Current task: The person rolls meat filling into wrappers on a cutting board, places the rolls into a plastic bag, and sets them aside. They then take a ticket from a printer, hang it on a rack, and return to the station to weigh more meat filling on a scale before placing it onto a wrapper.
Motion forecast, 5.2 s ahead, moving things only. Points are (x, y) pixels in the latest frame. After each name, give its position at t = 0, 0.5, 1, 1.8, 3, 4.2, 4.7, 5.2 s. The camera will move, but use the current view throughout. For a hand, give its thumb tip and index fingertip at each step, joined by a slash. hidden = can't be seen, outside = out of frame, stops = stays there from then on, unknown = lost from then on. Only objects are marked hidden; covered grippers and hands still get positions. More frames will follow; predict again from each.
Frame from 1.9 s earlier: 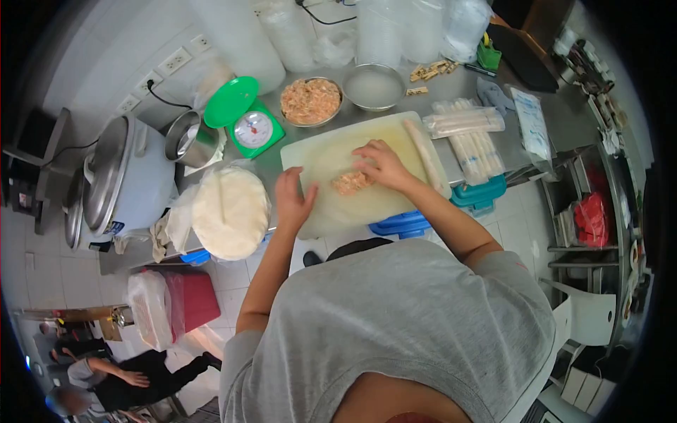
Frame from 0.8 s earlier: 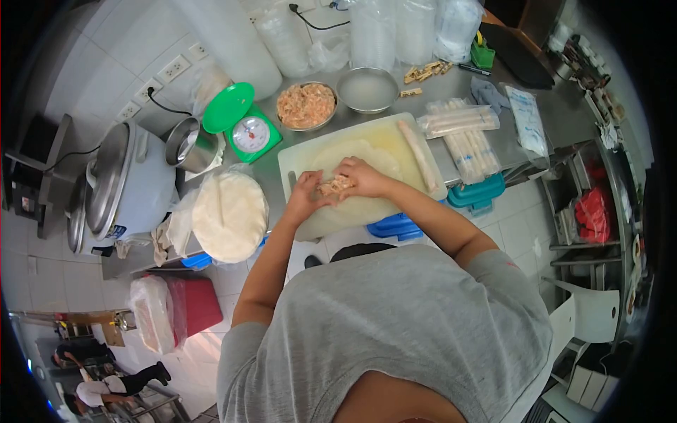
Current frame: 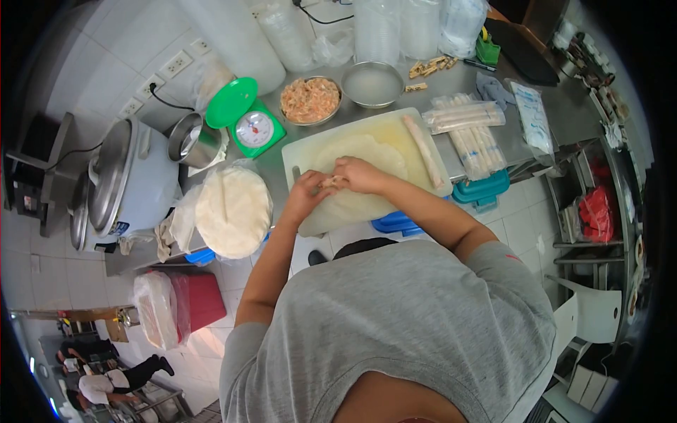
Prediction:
portion of meat filling: (333, 183) (327, 183) (330, 181) (348, 174) (371, 168) (383, 167) (383, 168) (388, 163)
left hand: (330, 189)/(329, 179) (324, 190)/(321, 178) (324, 190)/(321, 178) (344, 187)/(341, 171) (369, 174)/(364, 167) (389, 174)/(384, 156) (386, 176)/(381, 165) (399, 176)/(391, 160)
right hand: (337, 187)/(337, 181) (330, 188)/(325, 178) (338, 185)/(335, 176) (355, 183)/(352, 171) (378, 173)/(373, 164) (396, 174)/(394, 161) (390, 171)/(389, 165) (401, 170)/(402, 163)

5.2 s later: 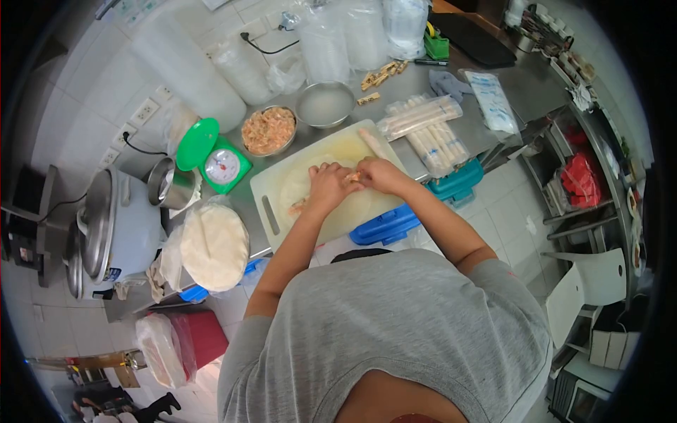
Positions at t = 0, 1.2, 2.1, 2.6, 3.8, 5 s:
portion of meat filling: (348, 179) (319, 196) (301, 204) (308, 201) (323, 193) (322, 194)
thin wrapper / spring roll: (338, 195) (338, 195) (338, 195) (338, 195) (338, 195) (317, 194)
left hand: (360, 188)/(351, 175) (299, 212)/(295, 203) (297, 214)/(289, 203) (286, 213)/(284, 210) (319, 203)/(313, 191) (332, 233)/(331, 219)
right hand: (362, 182)/(362, 175) (344, 191)/(337, 182) (309, 206)/(309, 200) (295, 212)/(298, 208) (341, 193)/(337, 183) (350, 221)/(341, 210)

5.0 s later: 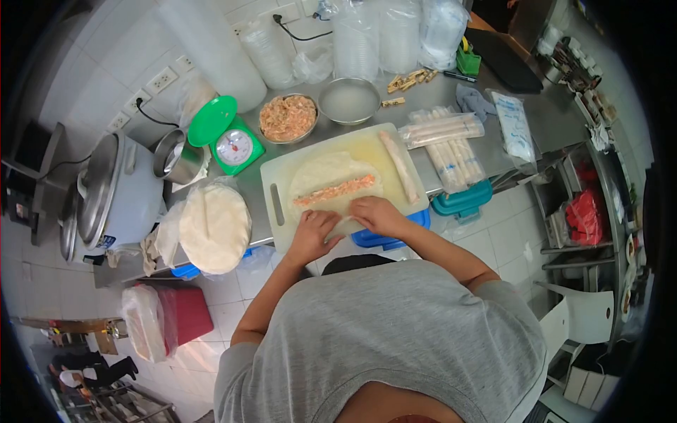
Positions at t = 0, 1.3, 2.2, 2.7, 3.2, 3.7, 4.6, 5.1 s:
thin wrapper / spring roll: (335, 194) (326, 178) (329, 188) (328, 191) (336, 190) (322, 187) (312, 165) (310, 151)
left hand: (339, 233)/(339, 218) (328, 192)/(324, 179) (322, 202)/(313, 192) (331, 202)/(327, 191) (318, 204)/(314, 197) (315, 200)/(311, 188) (303, 175)/(300, 166) (291, 170)/(279, 161)
right hand: (358, 224)/(351, 211) (330, 191)/(331, 182) (352, 195)/(349, 182) (335, 203)/(334, 190) (363, 191)/(361, 178) (329, 194)/(325, 187) (318, 173)/(315, 163) (313, 167)/(311, 157)

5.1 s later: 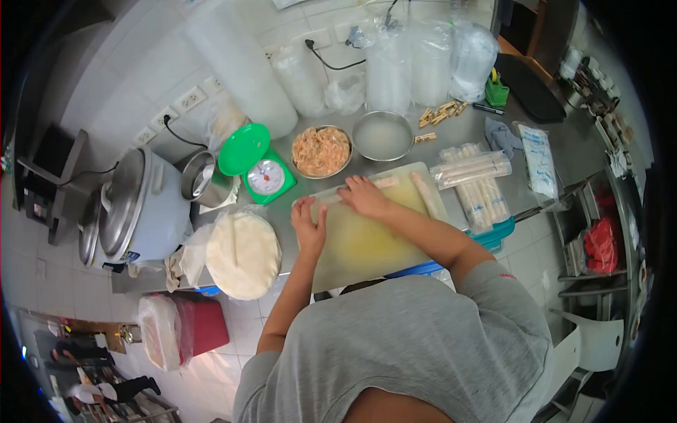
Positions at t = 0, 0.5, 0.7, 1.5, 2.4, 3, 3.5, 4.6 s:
thin wrapper / spring roll: (346, 192) (334, 235) (319, 234) (299, 231) (320, 229) (333, 250) (337, 272) (347, 270)
left hand: (324, 208)/(313, 198) (303, 203)/(315, 209) (280, 191)/(288, 209) (318, 206)/(314, 221) (339, 204)/(331, 218) (353, 235)/(351, 240) (361, 259)/(358, 262) (374, 265)/(370, 266)
right hand: (345, 204)/(344, 193) (325, 223)/(331, 245) (346, 244)/(347, 261) (380, 165)/(389, 157) (332, 259)/(322, 230) (361, 266)/(340, 243) (375, 274)/(337, 260) (363, 285)/(346, 266)

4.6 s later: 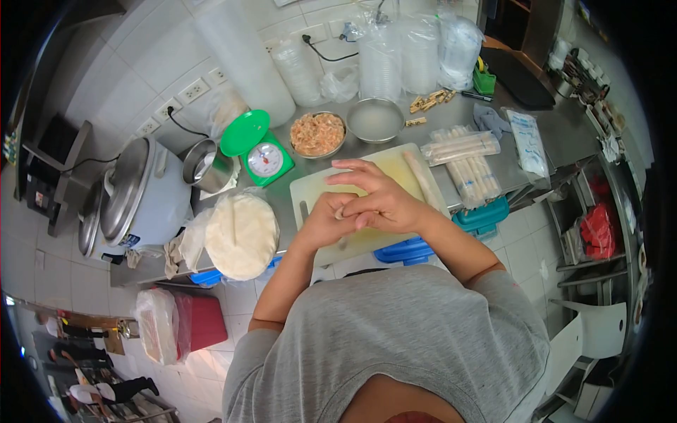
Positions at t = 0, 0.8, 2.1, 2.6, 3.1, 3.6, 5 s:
thin wrapper / spring roll: (342, 220) (332, 197) (338, 187) (348, 192) (358, 207) (367, 208) (432, 175)
left hand: (368, 217)/(364, 220) (290, 187)/(317, 186) (359, 176)/(354, 184) (365, 186)/(361, 192) (383, 206)/(378, 211) (385, 215)/(372, 219) (341, 160)/(351, 161)
right hand: (357, 228)/(341, 215) (344, 229)/(338, 212) (355, 206)/(350, 192) (354, 198)/(348, 183) (372, 208)/(359, 199) (408, 194)/(367, 195) (430, 183)/(435, 180)

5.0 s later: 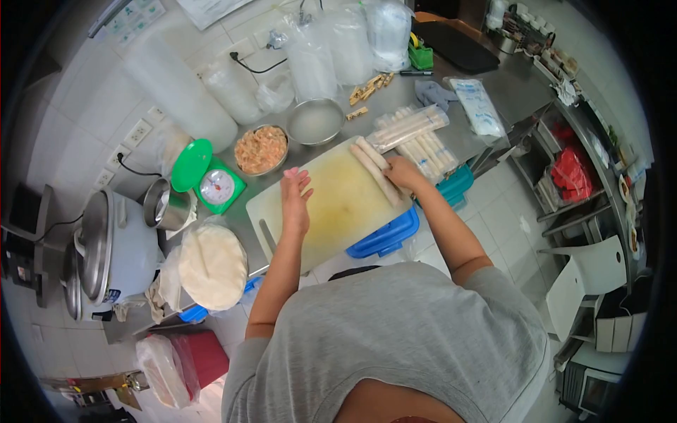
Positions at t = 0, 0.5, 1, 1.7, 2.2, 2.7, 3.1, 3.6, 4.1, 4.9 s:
thin wrapper / spring roll: (382, 164) (381, 168) (357, 163) (347, 172) stops
thin round wrapper: (213, 266) (213, 266) (208, 269) (256, 208) (294, 225) (304, 206) (297, 212) (301, 182) (323, 214) (321, 213)
left hand: (284, 172)/(296, 170) (237, 207)/(245, 203) (214, 260)/(197, 269) (235, 225)/(224, 225) (272, 226)/(270, 212) (233, 214)/(231, 210) (305, 205)/(306, 203) (280, 189)/(276, 165) (293, 236)/(287, 233) (286, 238)/(285, 244)
right hand: (383, 172)/(387, 167) (379, 170)/(383, 164) (358, 172)/(361, 151) (298, 189)/(290, 185) (304, 201)/(295, 169) (325, 176)/(328, 174) (313, 201)/(309, 200) (356, 157)/(328, 172) (359, 195)/(356, 174) (303, 164)/(308, 157)

